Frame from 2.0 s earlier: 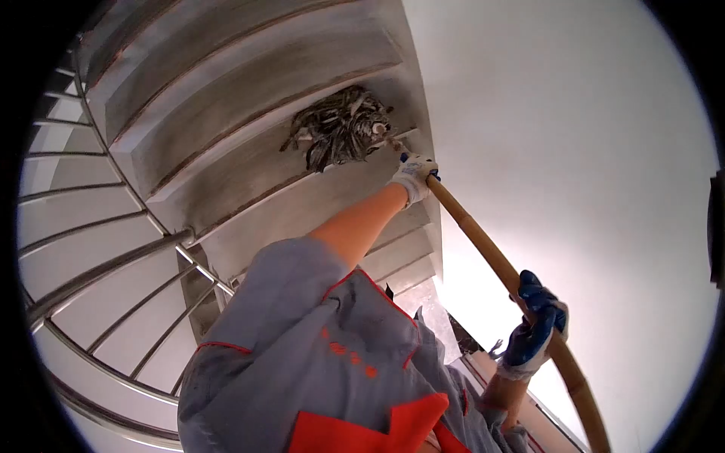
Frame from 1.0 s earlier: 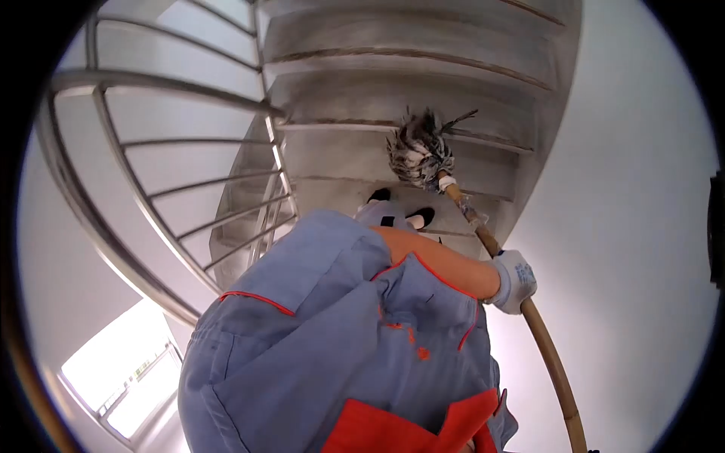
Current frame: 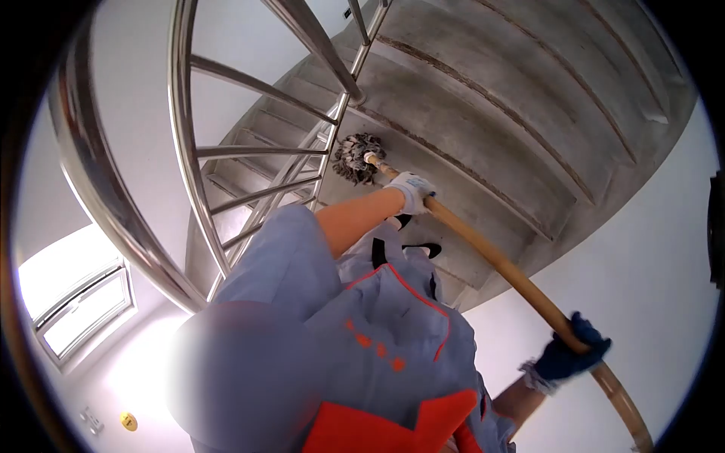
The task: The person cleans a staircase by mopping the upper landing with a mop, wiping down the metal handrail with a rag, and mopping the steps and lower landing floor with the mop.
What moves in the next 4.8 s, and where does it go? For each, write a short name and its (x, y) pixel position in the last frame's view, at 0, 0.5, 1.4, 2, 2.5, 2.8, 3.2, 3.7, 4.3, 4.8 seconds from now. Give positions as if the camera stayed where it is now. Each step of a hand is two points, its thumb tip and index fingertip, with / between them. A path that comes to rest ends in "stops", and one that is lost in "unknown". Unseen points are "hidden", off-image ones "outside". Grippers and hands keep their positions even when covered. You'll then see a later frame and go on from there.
string mop with bamboo handle: (439, 212) (438, 211) (484, 298) (510, 359) (490, 394) (474, 374) (450, 344) (424, 317) (500, 376) hidden
left hand: (427, 214)/(427, 202) (409, 198)/(416, 186) (469, 259)/(472, 257) (507, 340)/(507, 338) (471, 413)/(473, 409) unknown
right hand: (606, 350)/(588, 337) (551, 317)/(535, 306) (509, 395)/(510, 388) (494, 435)/(494, 428) outside unknown

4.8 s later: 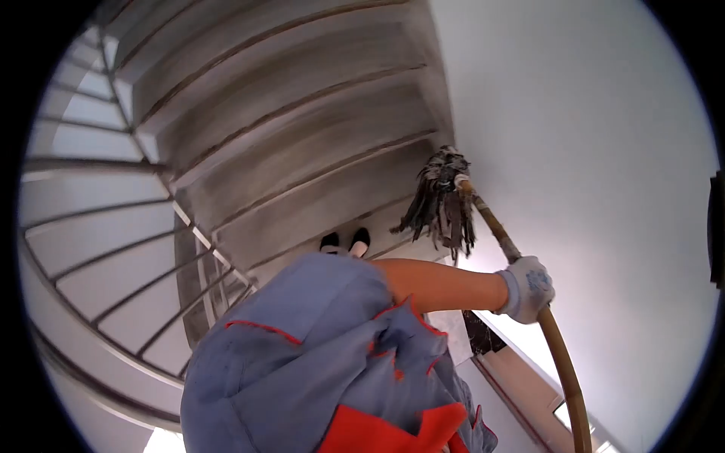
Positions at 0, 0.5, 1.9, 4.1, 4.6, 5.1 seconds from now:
string mop with bamboo handle: hidden hidden (336, 287) (537, 360) (517, 358) (482, 352)

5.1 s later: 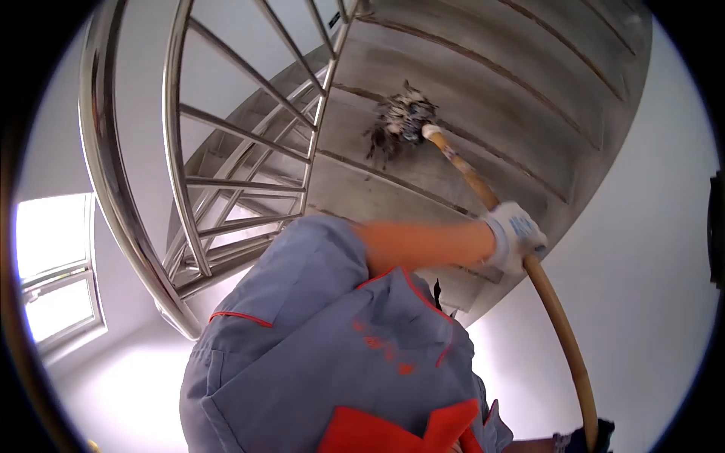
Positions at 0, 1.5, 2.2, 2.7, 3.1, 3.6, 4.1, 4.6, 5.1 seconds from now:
string mop with bamboo handle: (493, 203) (518, 250) (505, 372) (452, 268) (395, 174) (471, 227) (516, 355) (481, 329) (472, 252)
left hand: (517, 265)/(528, 251) (500, 228)/(500, 226) (490, 373)/(495, 367) unknown
right hand: (607, 433)/(605, 424) (582, 349)/(570, 340) outside unknown

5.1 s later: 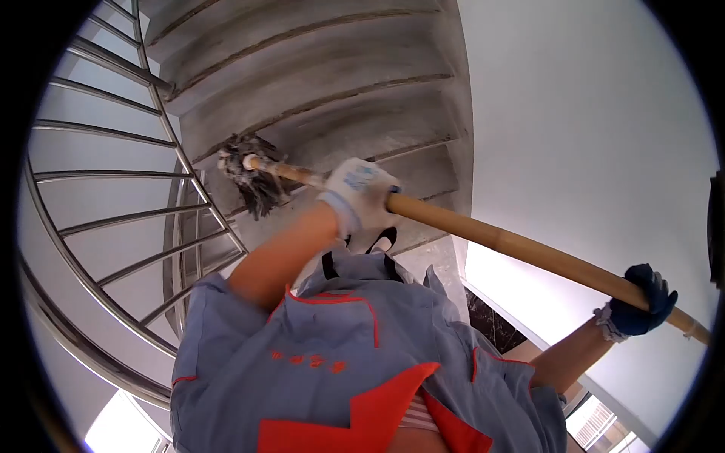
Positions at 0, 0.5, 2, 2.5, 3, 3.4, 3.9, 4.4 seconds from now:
string mop with bamboo handle: (403, 205) (340, 205) (453, 267) (357, 285) (314, 243) (325, 245) (349, 262) (368, 307)
left hand: (396, 217)/(388, 204) (319, 203)/(312, 198) (442, 276)/(432, 270) (351, 288)/(346, 281) (318, 252)/(301, 221) (303, 262)/(292, 234) (320, 262)/(309, 240) (361, 298)/(330, 288)
right hand: (670, 295)/(652, 313) (493, 227)/(484, 231) (643, 342)/(632, 349) (662, 303)/(647, 284) (435, 266)/(422, 272) (460, 290)/(446, 292) (470, 308)/(459, 309) (467, 365)/(461, 348)

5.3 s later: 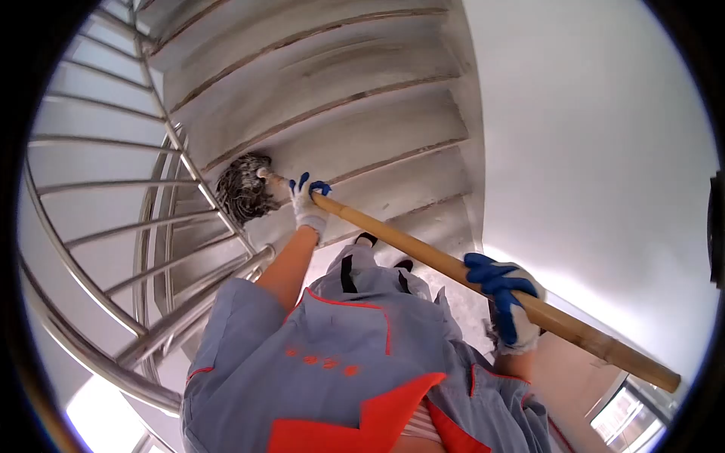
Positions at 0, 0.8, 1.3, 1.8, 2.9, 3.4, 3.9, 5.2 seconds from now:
string mop with bamboo handle: (338, 208) (519, 231) (532, 281) (502, 308) (470, 220) (515, 277) (524, 324) (510, 231)
left hand: (309, 180)/(302, 174) (504, 226)/(504, 196) (517, 264)/(519, 255) (505, 295)/(503, 290) (439, 183)/(435, 175) (506, 266)/(503, 259) (522, 311)/(520, 304) (495, 197)/(495, 195)
right hand: (499, 296)/(489, 288) (585, 418)/(576, 390) outside/(548, 441) (539, 452)/(543, 445) (594, 355)/(587, 353) outside/(548, 452) outside (552, 418)/(547, 413)

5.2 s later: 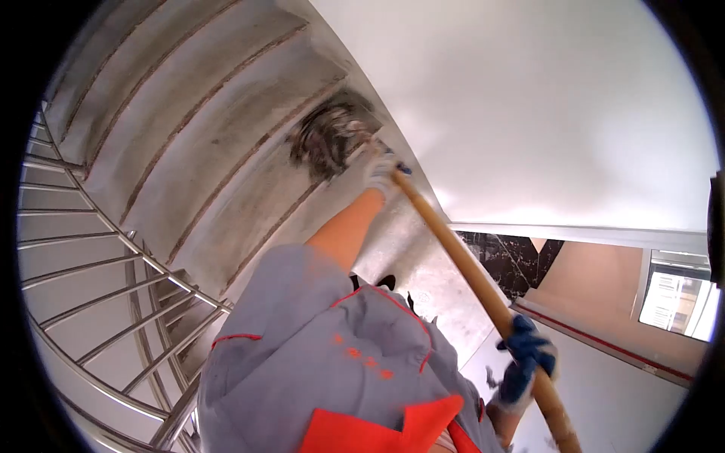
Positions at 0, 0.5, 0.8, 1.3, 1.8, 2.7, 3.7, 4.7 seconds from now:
string mop with bamboo handle: (410, 190) (493, 275) (463, 295) (415, 323) (356, 336) (483, 302) (431, 323) (457, 359)
left hand: (405, 166)/(404, 165) (487, 266)/(488, 256) unknown
right hand: (537, 360)/(532, 355) (587, 450)/(578, 448) unknown

